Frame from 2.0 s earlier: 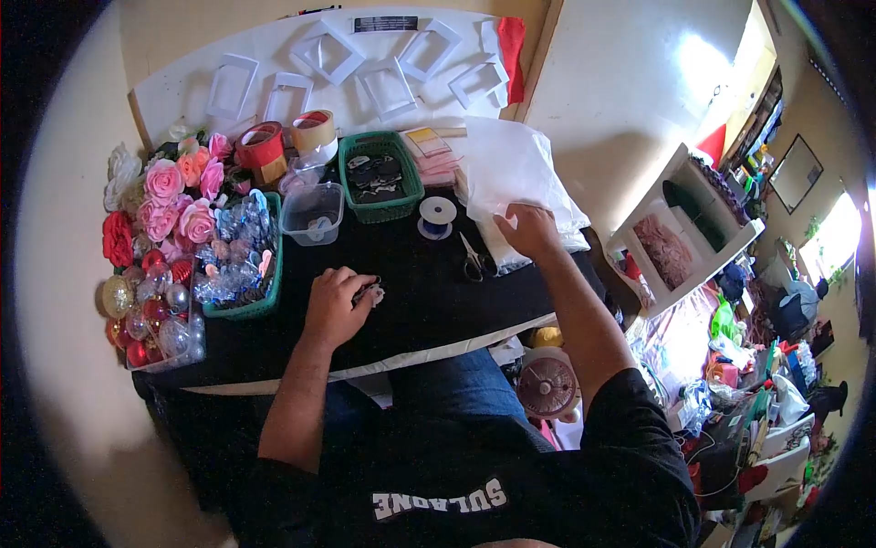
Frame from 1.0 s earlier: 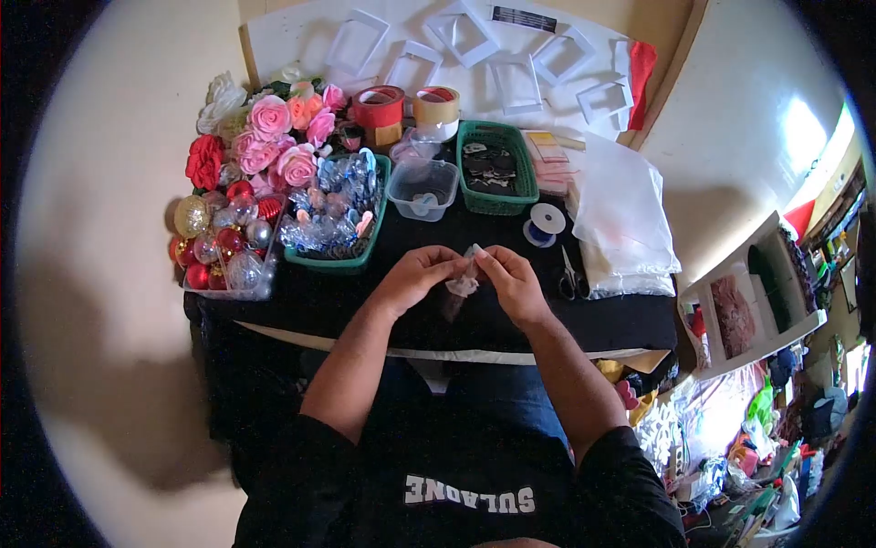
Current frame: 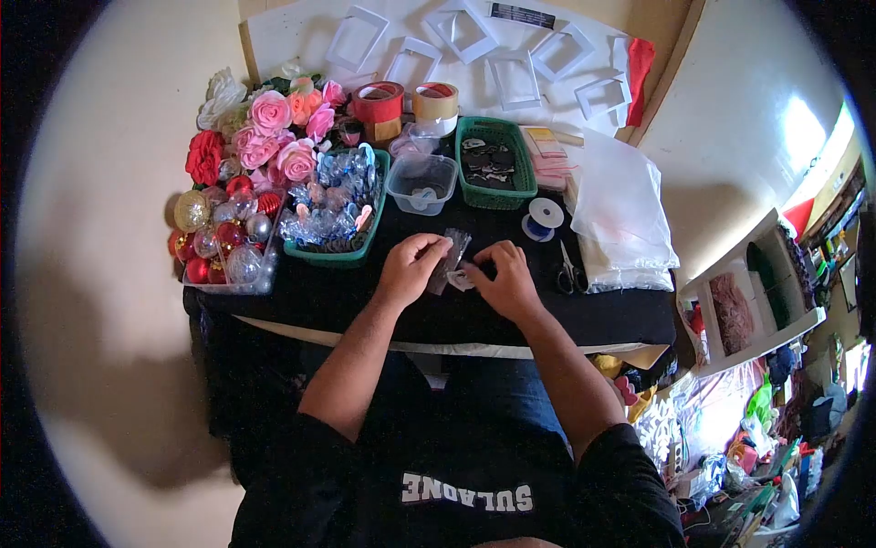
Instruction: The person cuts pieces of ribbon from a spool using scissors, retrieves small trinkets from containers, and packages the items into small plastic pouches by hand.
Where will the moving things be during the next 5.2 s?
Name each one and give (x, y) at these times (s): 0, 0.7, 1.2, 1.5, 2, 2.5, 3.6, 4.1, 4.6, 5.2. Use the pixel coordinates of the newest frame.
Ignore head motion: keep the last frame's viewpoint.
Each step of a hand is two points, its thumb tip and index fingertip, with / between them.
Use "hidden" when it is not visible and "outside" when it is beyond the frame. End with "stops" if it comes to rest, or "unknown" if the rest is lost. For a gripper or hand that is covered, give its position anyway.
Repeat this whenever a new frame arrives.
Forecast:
small white keychain trinket: (460, 278) (493, 255) (493, 261) (485, 270) (477, 271) (478, 276) (473, 270) (471, 272) (468, 276) (464, 276)
small clear plastic pouch: (448, 260) (458, 285) (459, 291) (460, 295) (457, 294) (458, 300) (455, 291) (455, 289) (455, 291) (462, 275)
left hand: (447, 244)/(446, 245) (463, 266)/(462, 261) (465, 273)/(464, 265) (468, 278)/(467, 265) (466, 277)/(465, 261) (465, 282)/(463, 269) (464, 266)/(462, 262) (465, 265)/(468, 263) (467, 268)/(467, 263) (464, 262)/(465, 253)
right hand: (474, 267)/(484, 260) (508, 247)/(508, 242) (507, 252)/(503, 238) (497, 261)/(493, 247) (491, 262)/(493, 250) (487, 265)/(490, 259) (489, 263)/(490, 260) (485, 265)/(491, 266) (488, 264)/(487, 262) (479, 277)/(479, 271)

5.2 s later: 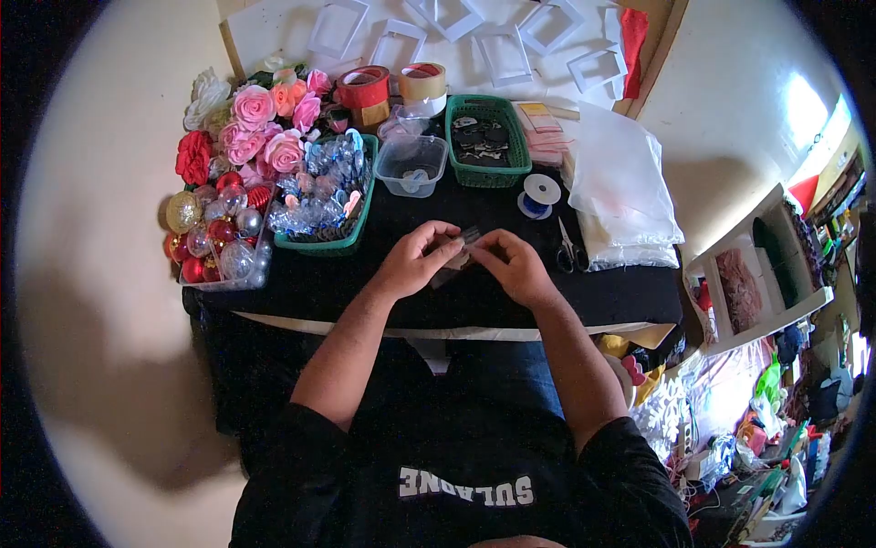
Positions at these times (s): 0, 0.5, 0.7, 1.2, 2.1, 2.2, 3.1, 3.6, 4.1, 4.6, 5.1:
small white keychain trinket: (457, 258) (454, 257) (451, 261) (459, 260) hidden hidden hidden hidden (441, 247) stops
small clear plastic pouch: (454, 258) (464, 253) (460, 256) (467, 251) (449, 239) stops
black-handled scissors: (568, 245) (568, 245) (568, 245) (568, 245) (570, 247) (570, 250) (550, 292) (511, 297) (490, 282) (490, 275) (488, 274)
white spool of blue ribbon: (539, 196) (539, 196) (539, 196) (539, 196) (539, 196) (539, 196) (539, 196) (508, 225) (500, 228) stops
left hand: (456, 244)/(457, 234) (453, 251)/(457, 233) (454, 255)/(458, 238) (457, 250)/(455, 240) (458, 224)/(447, 221) (497, 225)/(486, 223) (509, 241)/(504, 235) (452, 254)/(447, 249) (437, 261)/(433, 256) stops
right hand: (473, 258)/(473, 252) (477, 256)/(477, 254) (472, 261)/(470, 259) (479, 249)/(482, 239) (579, 264)/(584, 258) (575, 271)/(581, 261) (547, 306)/(544, 284) (504, 295)/(499, 300) (480, 280)/(479, 291) (482, 271)/(475, 278) (478, 272)/(475, 277)

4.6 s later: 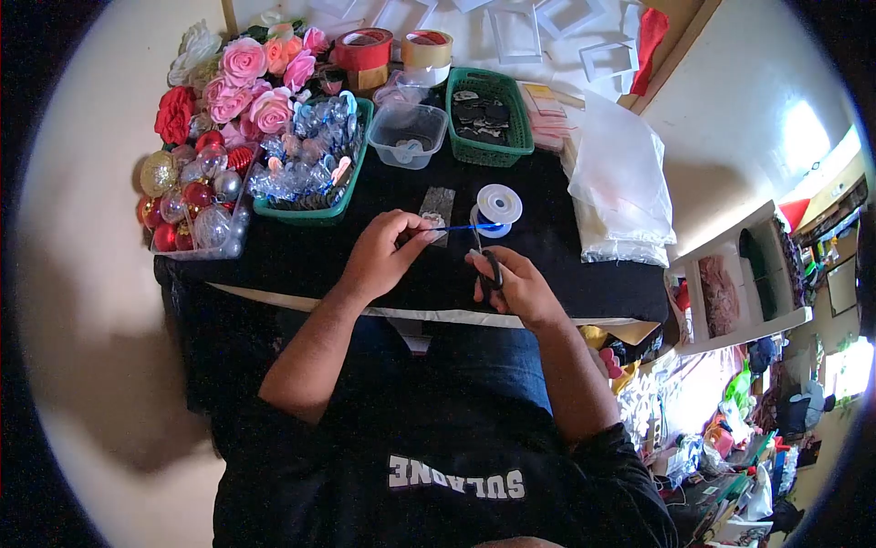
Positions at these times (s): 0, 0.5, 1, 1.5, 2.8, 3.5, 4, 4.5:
black-handled scissors: (485, 258) (482, 257) (481, 260) (564, 229) (556, 235) stops
white spool of blue ribbon: (495, 211) (496, 211) (530, 187) stops
short blue ribbon piece: (453, 227) (451, 228) (447, 226) (447, 227) (451, 241) (491, 236) (494, 234) (496, 231)
left hand: (428, 237)/(424, 229) (429, 238)/(425, 230) (426, 237)/(424, 229) (431, 238)/(426, 231) (441, 256)/(443, 244) (413, 138)/(402, 121) (406, 143)/(401, 131) (426, 117)/(417, 112)
right hand: (478, 254)/(468, 260) (474, 255)/(468, 259) (468, 262)/(468, 259) (553, 245)/(573, 222) (465, 247)/(463, 242) (484, 235)/(485, 229) (485, 234)/(485, 235) (484, 233)/(487, 236)

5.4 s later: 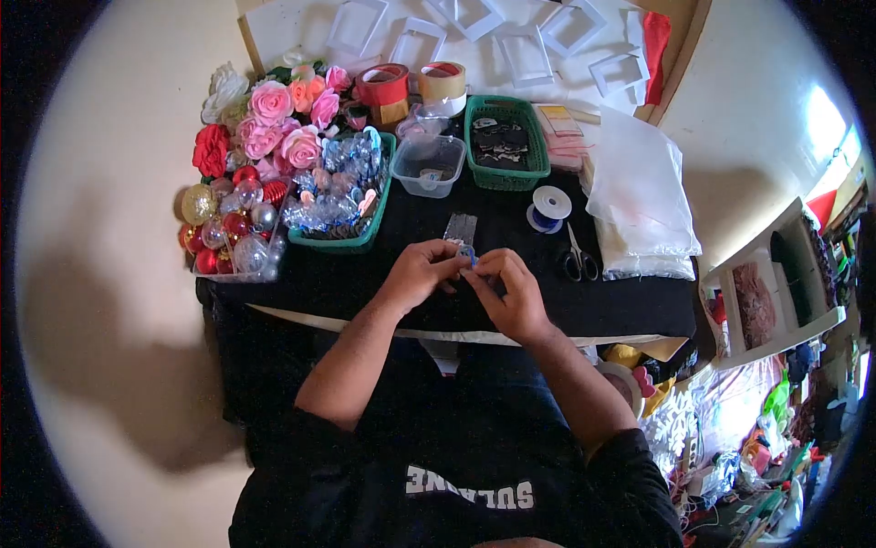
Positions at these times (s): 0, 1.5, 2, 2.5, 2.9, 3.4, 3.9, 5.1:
small white keychain trinket: (455, 249) (455, 249) (455, 249) (457, 252) (450, 243) (460, 268) (466, 280) (479, 280)
small clear plastic pouch: (460, 230) (460, 230) (460, 230) (460, 240) (465, 230) (472, 246) (476, 255) (484, 260)
short blue ribbon piece: (471, 262) (473, 255) (488, 252) (501, 244) (482, 240) (475, 248) stops
small pale tag: (465, 253) hidden (470, 269) (489, 273) (493, 270) (491, 273) (504, 272) (514, 266)
left hand: (467, 260)/(468, 259) (468, 278)/(468, 261) (470, 285)/(471, 267) (454, 245)/(443, 239) (461, 247)/(452, 230) (458, 243)/(462, 243) (471, 254)/(475, 254) (474, 262)/(481, 255)
right hand: (472, 281)/(480, 274) (473, 269)/(482, 265) (479, 265)/(489, 265) (489, 254)/(501, 259) (489, 255)/(492, 247) (489, 256)/(491, 250) (486, 261)/(499, 249) (493, 257)/(499, 257)

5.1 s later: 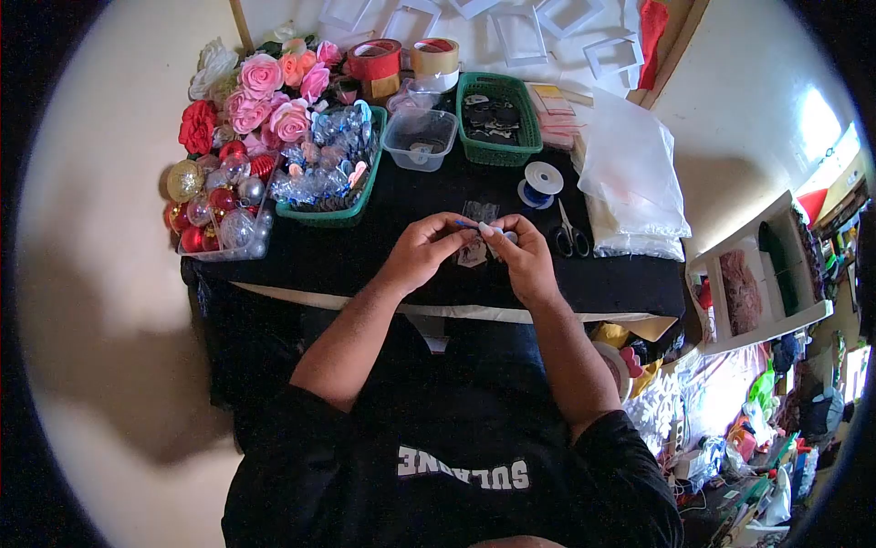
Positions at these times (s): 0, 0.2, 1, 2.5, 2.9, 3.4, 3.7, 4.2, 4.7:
left hand: (467, 234)/(473, 227) (467, 236)/(472, 228) (464, 236)/(470, 226) (463, 232)/(472, 229) (463, 232)/(474, 227) (458, 220)/(460, 213) (462, 226)/(472, 223) (465, 230)/(473, 227) (464, 231)/(466, 234)

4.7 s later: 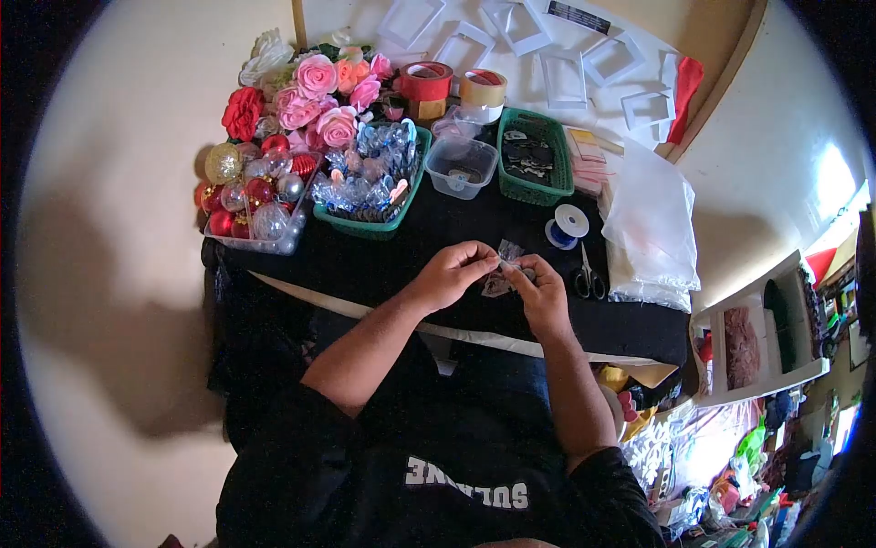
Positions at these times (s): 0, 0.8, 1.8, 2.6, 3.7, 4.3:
small white keychain trinket: (495, 285) (499, 286) (497, 289) (437, 143) hidden hidden
small clear plastic pouch: (502, 269) (502, 271) (502, 272) (437, 129) hidden hidden
short blue ribbon piece: (502, 264) (505, 268) (503, 268) (433, 116) hidden hidden
small pale tag: (521, 271) (514, 265) (520, 273) (446, 119) hidden hidden
left hand: (495, 261)/(496, 264) (494, 255)/(493, 259) (495, 262)/(495, 266) (433, 128)/(427, 103) (485, 152)/(471, 145) (530, 180)/(528, 173)

